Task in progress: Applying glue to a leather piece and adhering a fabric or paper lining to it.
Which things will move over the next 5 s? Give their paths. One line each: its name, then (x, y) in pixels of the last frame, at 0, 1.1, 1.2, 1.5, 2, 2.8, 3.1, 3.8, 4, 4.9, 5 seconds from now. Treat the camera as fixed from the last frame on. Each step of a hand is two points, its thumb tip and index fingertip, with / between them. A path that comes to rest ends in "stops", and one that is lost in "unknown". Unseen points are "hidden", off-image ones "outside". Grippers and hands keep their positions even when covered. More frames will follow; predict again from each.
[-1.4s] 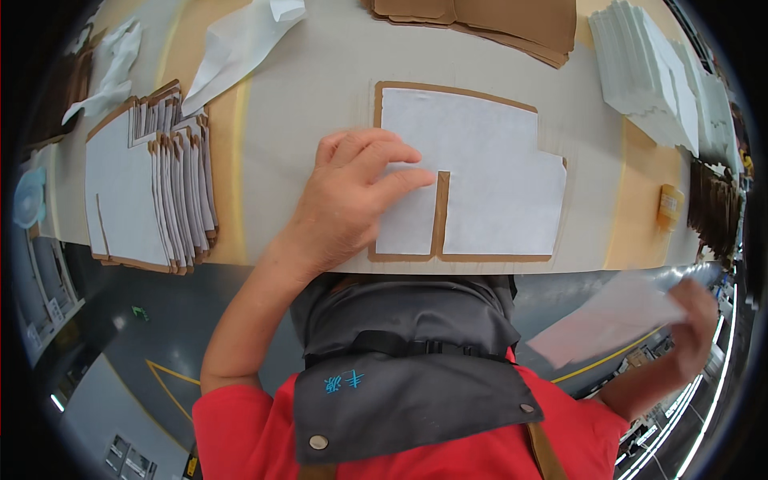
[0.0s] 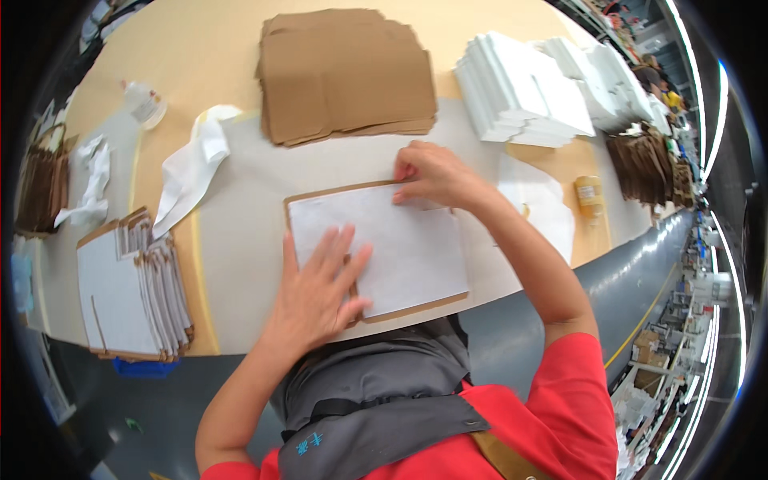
brown leather piece with white lining: (378, 250) (113, 302) (123, 294) (117, 285) stops
brown leather piece: (346, 72) (346, 72) (346, 72) (346, 72) (346, 72) (342, 64) (341, 67) (362, 66) (353, 70) (382, 249) (382, 249)
left hand: (365, 302)/(361, 246) (81, 331)/(75, 310) (87, 321)/(81, 303) (117, 359)/(98, 337) outside (219, 329)/(264, 315) (245, 175)/(268, 161) (340, 53)/(299, 59) (318, 57)/(289, 61) (322, 250)/(305, 189) (319, 252)/(311, 204)
right hand: (401, 194)/(407, 173) (107, 238)/(118, 224) (111, 235)/(120, 219) (197, 193)/(193, 173) (331, 131)/(328, 133) (316, 127)/(324, 129) (328, 98)/(330, 102) (364, 130)/(363, 120) (373, 147)/(369, 133) (449, 239)/(452, 218) (448, 241)/(456, 215)

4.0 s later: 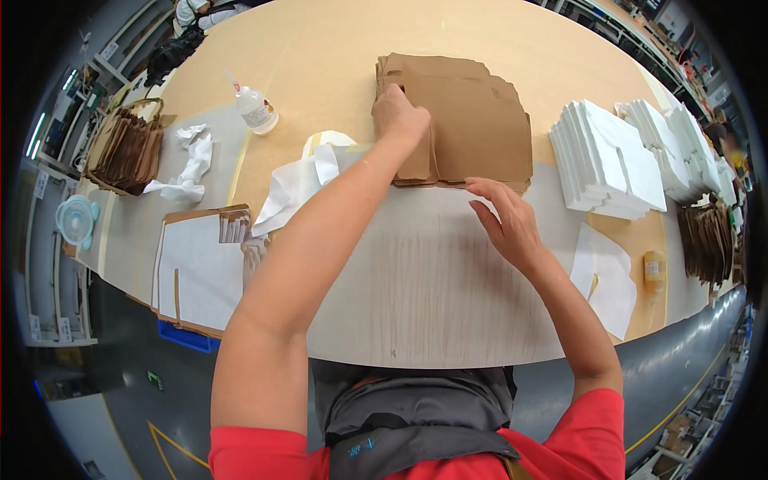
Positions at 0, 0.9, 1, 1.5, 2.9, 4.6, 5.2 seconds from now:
brown leather piece: (462, 120) (465, 295) (464, 295) (460, 297) stops
yellow glue bottle with nozzle: (654, 269) (654, 269) (654, 269) (654, 269) (700, 301) (479, 300) (524, 309)
left hand: (433, 104)/(405, 101) (414, 285)/(411, 228) (411, 285)/(413, 242) (409, 287)/(410, 261) outside (411, 313)/(411, 283) (408, 312)/(409, 284)
right hand: (476, 202)/(475, 188) (525, 297)/(531, 278) (524, 298)/(535, 275) (519, 305)/(542, 268) (704, 315)/(698, 281) (449, 357)/(490, 277) (484, 346)/(543, 289)

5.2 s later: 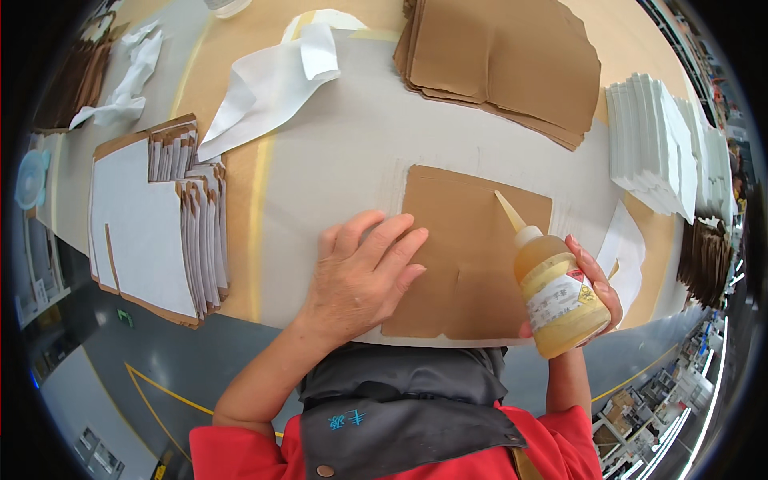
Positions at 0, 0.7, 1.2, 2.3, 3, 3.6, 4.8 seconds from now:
yellow glue bottle with nozzle: (557, 294) (610, 288) (606, 314) (600, 366) (576, 389) (544, 392) (548, 351)
left hand: (413, 271)/(421, 236) (402, 265)/(409, 234) (401, 261)/(408, 230) (392, 249)/(404, 215) (386, 246)/(406, 215) (400, 249)/(413, 216) (384, 252)/(413, 233)
right hand: (502, 328)/(592, 287) (573, 320)/(632, 278) (581, 345)/(629, 297) (583, 391)/(622, 350) (549, 415)/(597, 367) (503, 428)/(566, 367) (492, 385)/(588, 326)

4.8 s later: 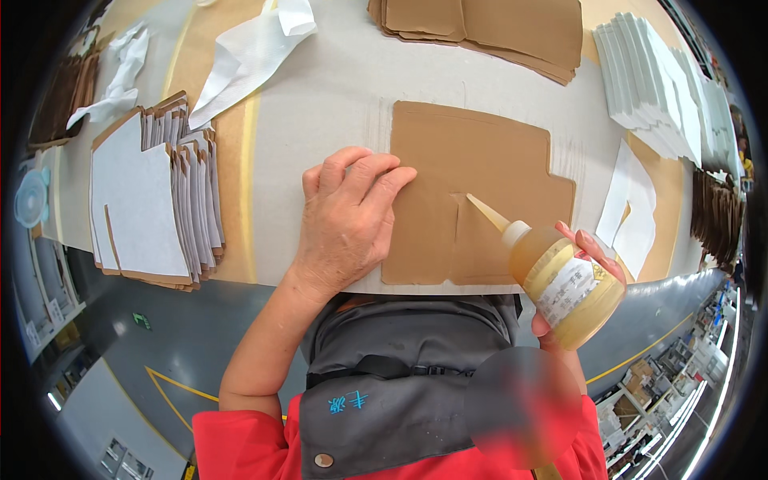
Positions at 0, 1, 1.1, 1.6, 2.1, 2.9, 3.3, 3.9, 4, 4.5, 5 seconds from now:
yellow glue bottle with nozzle: (564, 284) (583, 352) (626, 324) (576, 234) (567, 269) (528, 258) (549, 128) (535, 214) (527, 236) (588, 285) (665, 225)
left hand: (378, 198)/(406, 174) (363, 197)/(399, 172) (357, 222)/(399, 197) (368, 248)/(403, 233) (362, 243)/(398, 226) (339, 231)/(373, 208) (332, 236)/(365, 210) (331, 232)/(364, 206) (331, 232)/(364, 206) (332, 229)/(365, 205) (305, 220)/(330, 205)
right hand: (507, 336)/(605, 263) (547, 394)/(622, 323) (635, 362)/(638, 295) (584, 270)/(599, 197) (576, 309)/(587, 227) (572, 300)/(550, 214) (581, 156)/(560, 115) (562, 245)/(556, 168) (550, 272)/(547, 184) (607, 318)/(610, 241) (664, 214)/(676, 215)

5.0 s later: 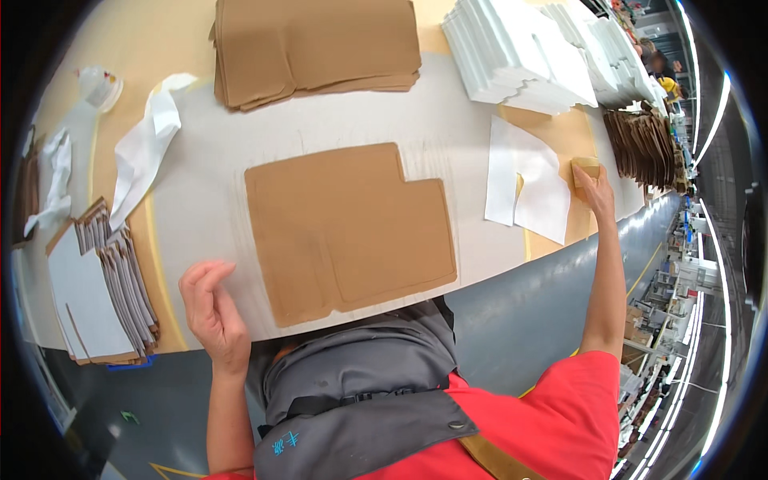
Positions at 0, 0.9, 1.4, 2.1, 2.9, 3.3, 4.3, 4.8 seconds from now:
white lining sheet: (527, 180) (541, 185) (583, 155) (332, 260) (341, 285) (357, 281) (365, 235) (363, 231)
left hand: (214, 287)/(228, 269) (522, 193)/(501, 128) (567, 168)/(544, 170) (253, 295)/(266, 277) (234, 351)/(242, 324) (289, 313)/(302, 312) (302, 237)/(300, 220) (299, 229)/(300, 215)
right hand: (581, 167)/(596, 163) (554, 157)/(562, 153) (599, 201)/(582, 158) (434, 278)/(432, 248) (459, 313)/(461, 295) (456, 275)/(442, 270) (451, 220)/(436, 203) (448, 214)/(434, 198)

